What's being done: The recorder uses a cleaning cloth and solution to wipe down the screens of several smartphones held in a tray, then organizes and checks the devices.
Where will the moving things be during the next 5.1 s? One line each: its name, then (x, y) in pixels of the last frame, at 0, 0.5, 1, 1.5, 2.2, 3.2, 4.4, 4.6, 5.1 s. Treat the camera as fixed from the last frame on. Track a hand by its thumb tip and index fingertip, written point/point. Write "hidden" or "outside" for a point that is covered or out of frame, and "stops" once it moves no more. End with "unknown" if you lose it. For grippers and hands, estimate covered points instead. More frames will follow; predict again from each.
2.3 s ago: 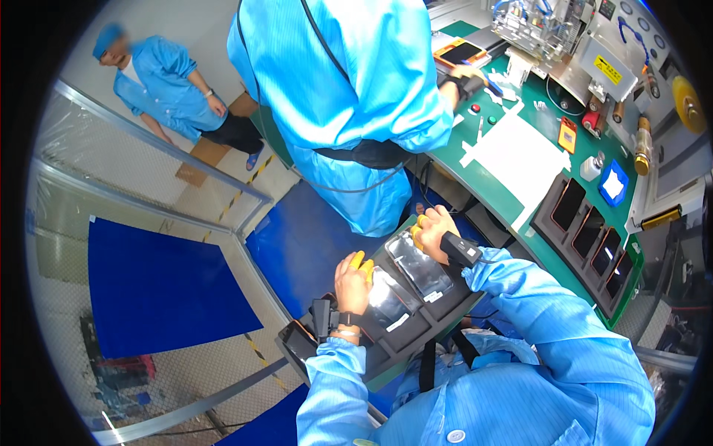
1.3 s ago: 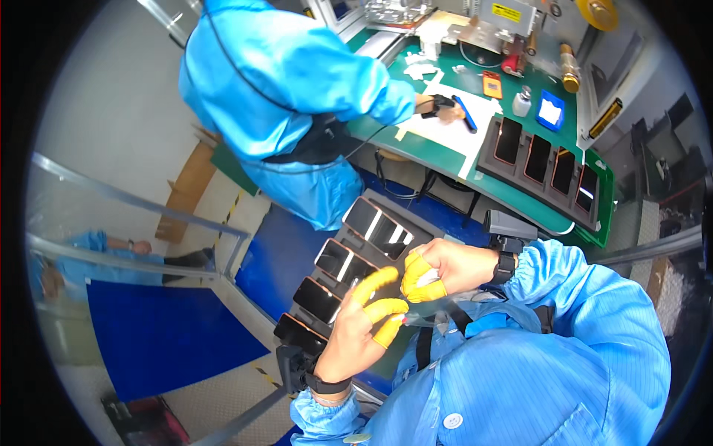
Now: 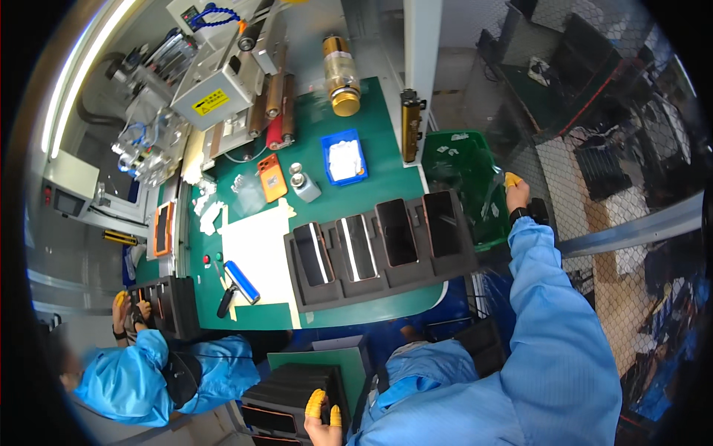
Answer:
small white cleaning cloth: hidden (327, 191) (305, 179) (276, 275) (256, 407) (284, 408) (272, 421) (279, 422) (304, 414)
left hand: (335, 408)/(322, 393) (348, 420)/(333, 410) (352, 431)/(337, 424) (341, 431)/(321, 422) (334, 427)/(313, 424) (336, 422)/(320, 418) stops
right hand: (506, 177)/(508, 175) (327, 197)/(327, 187) (313, 176)/(309, 172) (313, 176)/(314, 172) (260, 399)/(254, 403) (291, 403)/(286, 405) (276, 416)/(272, 418) (283, 416)/(278, 421) (307, 411)/(303, 407)

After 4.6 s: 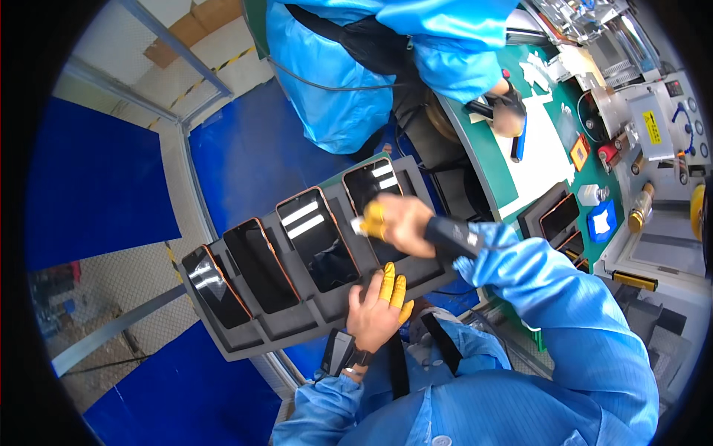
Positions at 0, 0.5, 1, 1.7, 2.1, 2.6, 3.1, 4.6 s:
small white cleaning cloth: (358, 225) (406, 264) (349, 202) (399, 255) (276, 216) (348, 289) (312, 274) (247, 234)
left hand: (407, 301)/(399, 280) (404, 303)/(393, 281) (408, 301)/(395, 277) (406, 301)/(397, 279) (352, 324)/(335, 299) (354, 323)/(337, 301) (354, 323)/(336, 302) (350, 329)/(332, 307)
right hand: (379, 231)/(365, 226) (420, 269)/(423, 261) (383, 212)/(377, 208) (414, 255)/(407, 251) (291, 206)/(286, 201) (364, 291)/(356, 286) (327, 280)/(323, 271) (265, 234)/(261, 228)

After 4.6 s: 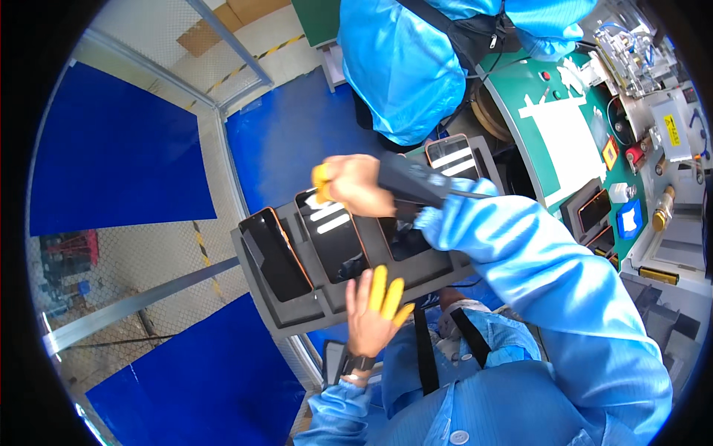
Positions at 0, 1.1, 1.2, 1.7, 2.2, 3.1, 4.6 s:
small white cleaning cloth: (315, 201) (337, 249) (307, 195) (309, 210) (363, 285) (264, 225) (317, 301)
left hand: (409, 307)/(394, 282) (381, 314)/(356, 291) (381, 313)/(355, 291) (381, 312)/(358, 292) (380, 313)/(355, 291) (350, 329)/(315, 306) (350, 327)/(311, 307)
right hand: (335, 201)/(331, 195) (354, 253)/(346, 248) (325, 208)/(317, 200) (329, 216)/(320, 211) (382, 287)/(382, 280) (281, 221)/(277, 218) (333, 301)/(330, 297)

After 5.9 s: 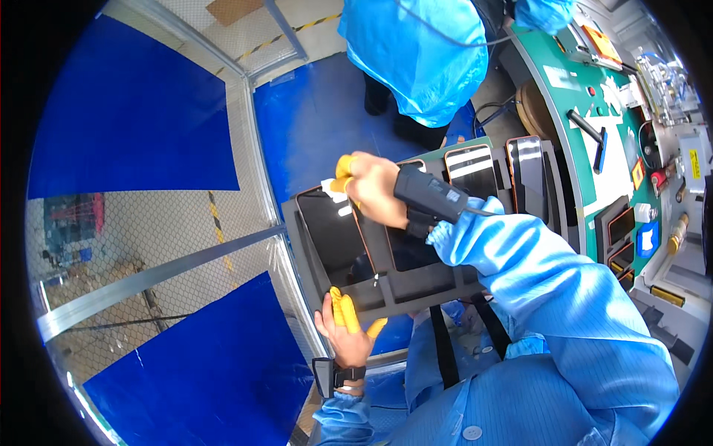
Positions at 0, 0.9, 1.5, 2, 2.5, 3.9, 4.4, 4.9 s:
small white cleaning cloth: (332, 188) (527, 282) hidden hidden hidden (530, 251) (588, 323) (582, 325)
black foam tray: (423, 234) (434, 220) hidden hidden hidden (518, 246) (602, 268) (603, 267)
orange smartphone: (527, 178) (527, 178) hidden hidden hidden (577, 258) (620, 307) (613, 307)
orange smartphone: (474, 181) (474, 181) hidden hidden hidden (534, 257) (617, 283) (614, 281)
orange smartphone: (410, 236) (410, 236) hidden hidden hidden (479, 256) (610, 253) (611, 251)
orange smartphone: (335, 236) (335, 236) hidden hidden hidden hidden (603, 213) (608, 217)
left hand: (386, 320)/(344, 295) (349, 311)/(315, 287) (586, 216)/(581, 225) (537, 87)/(546, 91) (543, 108)/(546, 101) (489, 194)/(478, 191) (569, 203)/(557, 201) (584, 200)/(577, 189)
right hand: (351, 196)/(347, 191) (534, 294)/(529, 276) (540, 187)/(525, 198) (511, 191)/(497, 207) (501, 186)/(492, 198) (529, 259)/(525, 256) (586, 326)/(585, 324) (580, 326)/(581, 325)

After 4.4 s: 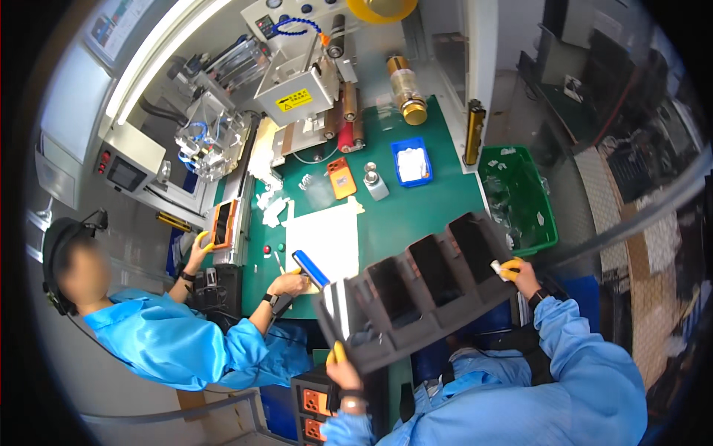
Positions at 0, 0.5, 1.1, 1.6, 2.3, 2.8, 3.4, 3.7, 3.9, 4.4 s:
small white cleaning cloth: (498, 269) (514, 247) (391, 313) (322, 387) (324, 375) (317, 372) (324, 438) (322, 434) (321, 432) (318, 426)
black foam tray: (414, 292) (436, 246) (427, 246) stops
orange smartphone: (474, 249) (491, 217) stops
orange smartphone: (435, 271) (455, 228) stops
orange smartphone: (392, 292) (418, 240) stops
orange smartphone: (346, 311) (378, 249) stops
orange smartphone: (314, 429) (314, 429) (314, 429) (319, 435) (316, 445) (315, 436) stops
left hand: (338, 344)/(341, 345) (360, 278)/(352, 280) (386, 401)/(367, 398) (344, 419)/(322, 425) (339, 431)/(320, 432) (332, 429)/(320, 425) outside outside outside outside
right hand: (500, 275)/(499, 272) (514, 251)/(513, 248) (404, 315)/(400, 312) (341, 399)/(336, 390) (336, 389)/(330, 379) (329, 384)/(322, 377) outside/(327, 442) outside outside (337, 438)/(322, 431)

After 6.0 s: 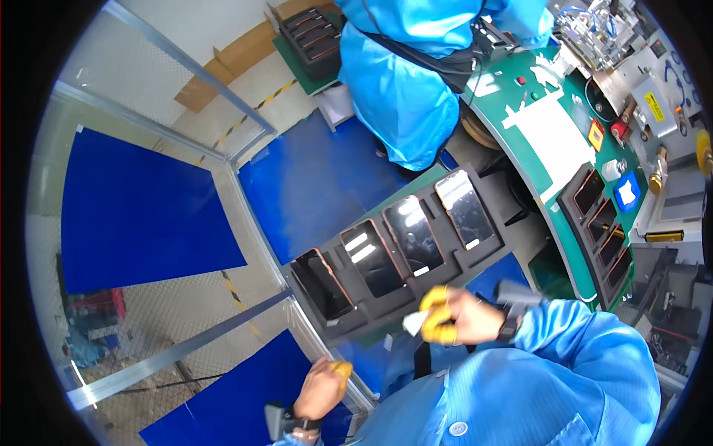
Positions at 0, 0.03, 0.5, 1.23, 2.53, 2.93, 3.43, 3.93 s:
small white cleaning cloth: (414, 322) (423, 303) (456, 166) (453, 168) (505, 244) (538, 264) (530, 266) (450, 286)
clear protective film: (465, 210) (465, 210) (465, 210) (469, 209) (496, 253) (521, 280) (514, 290) (461, 325)
clear protective film: (413, 236) (413, 236) (413, 236) (413, 236) (413, 236) (409, 244) (418, 257) (390, 305)
left hand: (343, 378)/(348, 371) (347, 379)/(351, 371) (412, 225)/(421, 221) (405, 206)/(404, 197) (409, 243)/(410, 234) (398, 207)/(401, 189) (401, 278)/(403, 269) (361, 307)/(362, 303)
right hand: (429, 337)/(430, 333) (439, 318)/(440, 314) (459, 175)/(463, 173) (459, 181)/(458, 175) (499, 264)/(506, 258) (527, 285)/(535, 278) (519, 288)/(527, 281) (464, 292)/(458, 291)

